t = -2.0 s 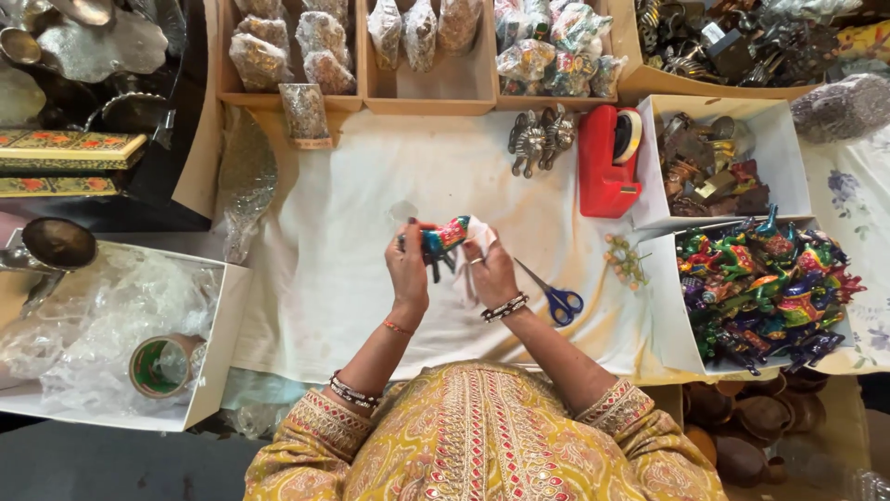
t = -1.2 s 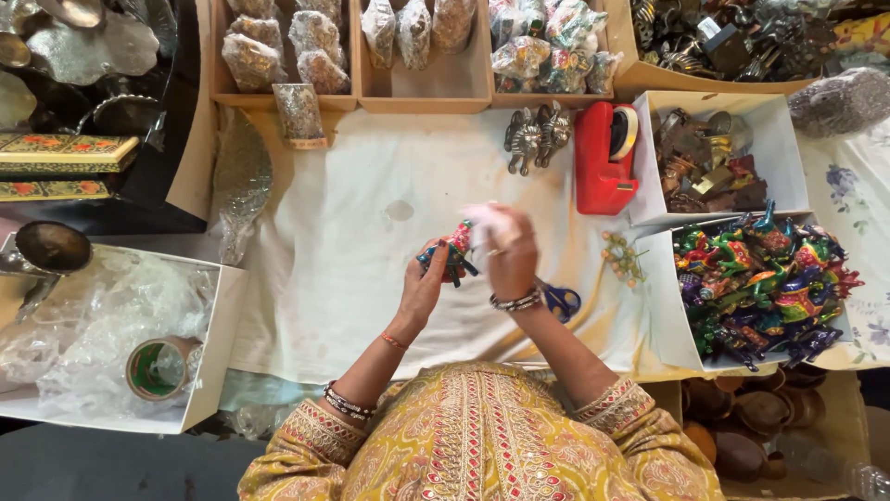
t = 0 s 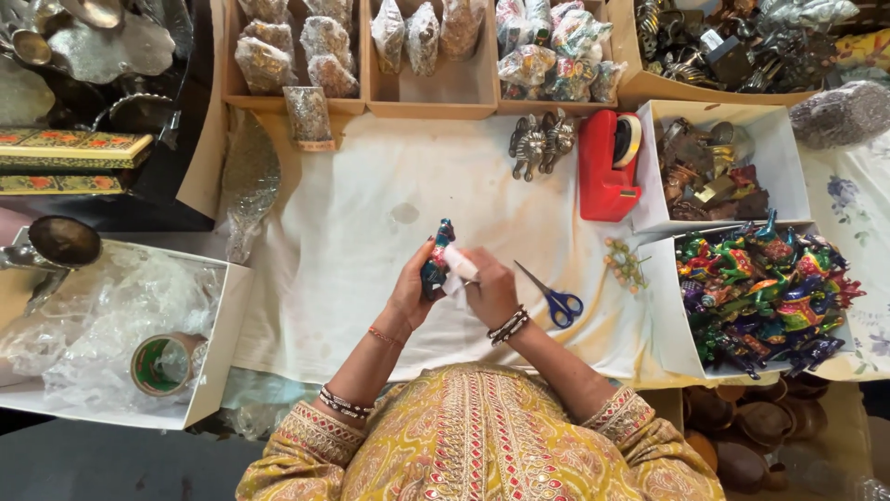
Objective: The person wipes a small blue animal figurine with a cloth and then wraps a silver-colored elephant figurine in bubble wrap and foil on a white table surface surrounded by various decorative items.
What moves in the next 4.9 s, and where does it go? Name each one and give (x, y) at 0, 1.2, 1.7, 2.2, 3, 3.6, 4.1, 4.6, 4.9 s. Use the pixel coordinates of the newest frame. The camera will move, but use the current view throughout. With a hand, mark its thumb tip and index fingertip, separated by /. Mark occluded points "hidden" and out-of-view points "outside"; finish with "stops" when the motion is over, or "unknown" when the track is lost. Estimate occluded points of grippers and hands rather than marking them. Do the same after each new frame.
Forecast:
blue painted horse figurine: (438, 259) (466, 267) (443, 249) (433, 252) (437, 264) (428, 250) (426, 262) (435, 262) (420, 260)
pale pink wiping cloth: (459, 270) (484, 239) (460, 254) (472, 264) (470, 278) (448, 276) (487, 239) (466, 258) (484, 252)
left hand: (428, 242)/(445, 248) (462, 274)/(467, 252) (440, 243)/(440, 233) (421, 239)/(426, 228) (438, 250)/(451, 249) (432, 243)/(442, 244) (425, 242)/(437, 241) (437, 249)/(447, 244) (414, 241)/(428, 237)
right hand: (469, 274)/(457, 252) (483, 231)/(481, 225) (451, 258)/(466, 243) (483, 242)/(470, 240) (457, 266)/(466, 277) (455, 284)/(447, 269) (484, 251)/(492, 232) (463, 255)/(453, 250) (487, 243)/(482, 231)

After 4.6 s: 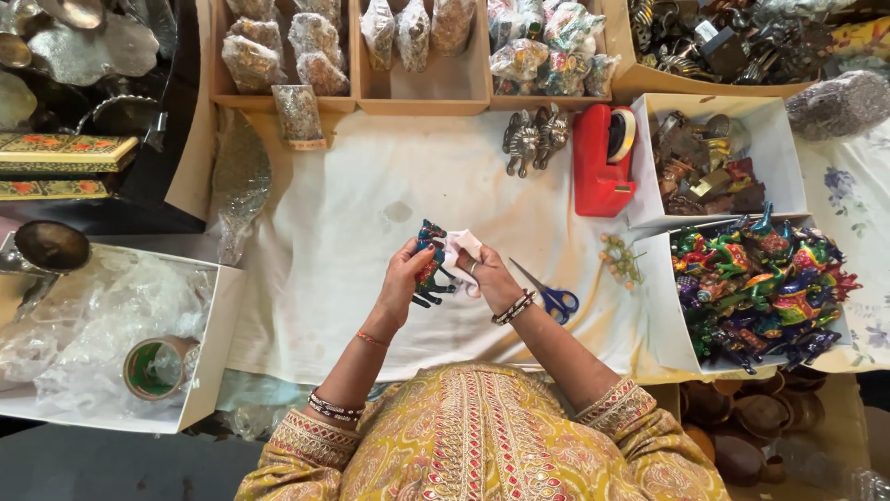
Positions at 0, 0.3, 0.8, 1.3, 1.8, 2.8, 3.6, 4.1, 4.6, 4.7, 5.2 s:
blue painted horse figurine: (428, 260) (414, 259) (423, 244) (458, 239) (445, 266) (449, 267) (429, 254) (453, 268) (456, 261) (444, 257) (446, 263)
pale pink wiping cloth: (460, 256) (478, 250) (456, 259) (503, 238) (485, 247) (480, 241) (490, 239) (481, 259) (491, 267) (489, 268) (479, 256)
left hand: (430, 248)/(440, 242) (407, 240)/(422, 235) (416, 243)/(417, 225) (433, 255)/(435, 253) (454, 281)/(452, 257) (460, 285)/(425, 216) (444, 266)/(410, 210) (466, 285)/(442, 221) (461, 277)/(443, 225) (453, 264)/(436, 223) (459, 272)/(448, 247)
right hand: (457, 253)/(447, 248) (481, 241)/(476, 229) (444, 274)/(454, 242) (494, 239)/(490, 231) (485, 241)/(481, 233) (484, 229)/(466, 237) (494, 235)/(496, 227) (482, 234)/(465, 248) (493, 244)/(476, 241) (490, 242)/(472, 244) (471, 256)/(481, 245)

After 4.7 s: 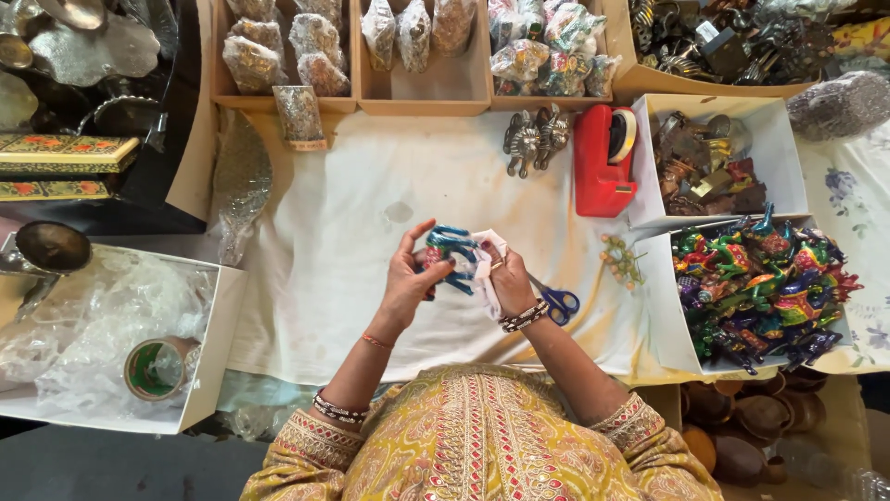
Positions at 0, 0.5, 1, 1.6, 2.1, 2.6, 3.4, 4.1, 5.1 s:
blue painted horse figurine: (442, 256) (443, 262) (428, 246) (448, 260) (430, 261) (451, 279) (452, 285) (436, 255) (427, 230)
pale pink wiping cloth: (487, 267) (477, 254) (461, 263) (482, 275) (489, 250) (487, 244) (474, 251) (466, 270) (489, 280)
left hand: (451, 264)/(434, 222) (458, 271)/(446, 246) (425, 243)/(426, 227) (447, 273)/(436, 229) (422, 258)/(430, 253) (454, 271)/(457, 272) (460, 278)/(461, 275) (425, 241)/(431, 247) (430, 241)/(427, 220)
right hand: (488, 241)/(470, 243) (469, 255)/(479, 244) (455, 266)/(460, 245) (473, 266)/(463, 248) (492, 243)/(486, 236) (479, 240)/(472, 249) (468, 253)/(464, 268) (446, 272)/(442, 279) (483, 285)/(490, 275)

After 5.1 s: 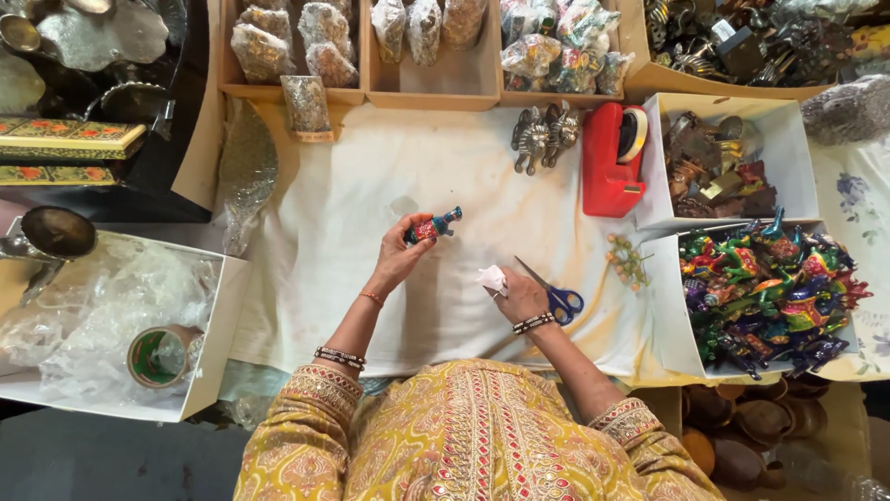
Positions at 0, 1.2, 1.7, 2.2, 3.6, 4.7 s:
pale pink wiping cloth: (492, 280) (496, 274) (498, 272) (497, 272) (536, 241) (536, 241)
left hand: (433, 239)/(431, 218) (421, 263)/(404, 223) (404, 277)/(388, 246) (406, 276)/(390, 248) (446, 315)/(422, 292) (354, 379)/(338, 374)
right hand: (486, 285)/(494, 274) (490, 281)/(499, 271) (492, 278)/(502, 267) (494, 280)/(504, 270) (534, 277)/(542, 235) (538, 277)/(544, 236)

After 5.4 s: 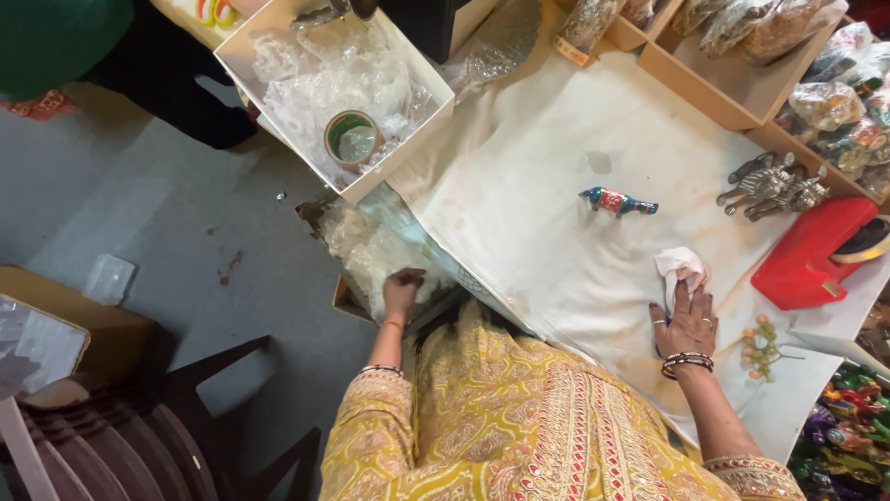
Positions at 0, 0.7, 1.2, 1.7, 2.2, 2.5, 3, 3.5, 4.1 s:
clear bubble wrap sheet: hidden hidden hidden (444, 291) (515, 276) (547, 270) (532, 279) (536, 273) (575, 258)
left hand: (420, 279)/(423, 273) (436, 294)/(442, 288) (430, 290)/(436, 285) (451, 302)/(449, 284) (485, 265)/(485, 269) (522, 283)/(522, 242) (477, 314)/(480, 299) (462, 303)/(462, 290) (423, 250)/(419, 245)
right hand: (651, 308)/(685, 276) (661, 273)/(690, 253) (459, 308)/(452, 297) (463, 306)/(455, 288) (556, 269)/(560, 255) (592, 258)/(593, 240) (599, 253)/(601, 239) (594, 254)/(597, 240) (658, 254)/(665, 238)

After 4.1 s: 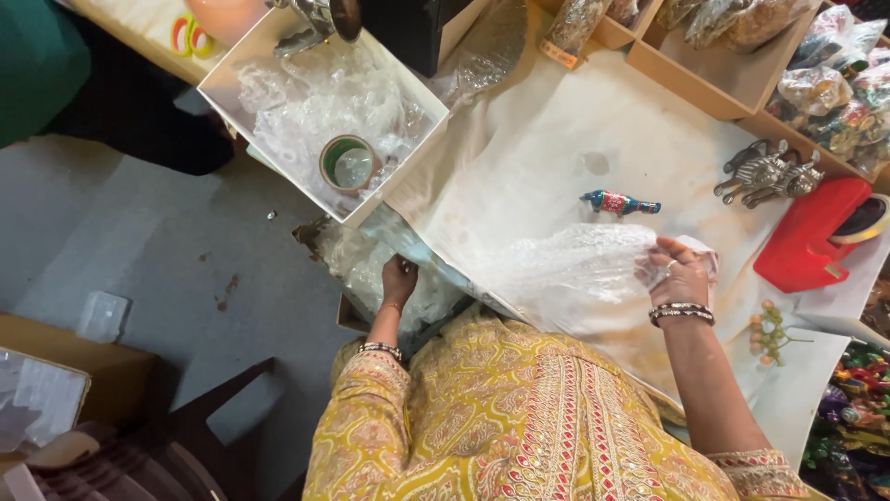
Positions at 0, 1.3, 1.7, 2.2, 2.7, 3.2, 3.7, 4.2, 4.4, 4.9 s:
blue painted horse figurine: (616, 203) (616, 203) (616, 203) (616, 203) (616, 203) (616, 203) (616, 203) (616, 203) (616, 203) (582, 184)
clear bubble wrap sheet: (573, 264) (576, 296) (585, 291) (606, 302) (565, 258) (568, 256) (498, 230) (485, 196) (487, 189) (484, 184)
left hand: (421, 264)/(416, 259) (423, 289)/(402, 284) (368, 259)/(367, 266) (585, 316)/(583, 281) (553, 275)/(549, 276) (554, 276)/(547, 282) (493, 226)/(489, 227) (483, 211)/(470, 218) (482, 205)/(472, 210) (485, 201)/(470, 207)
right hand: (655, 256)/(661, 239) (654, 304)/(656, 290) (672, 306)/(677, 292) (632, 283)/(630, 270) (642, 285)/(647, 257) (655, 304)/(663, 280) (645, 272)/(667, 249) (607, 224)/(646, 196) (616, 235)/(653, 210) (588, 200)/(593, 183)

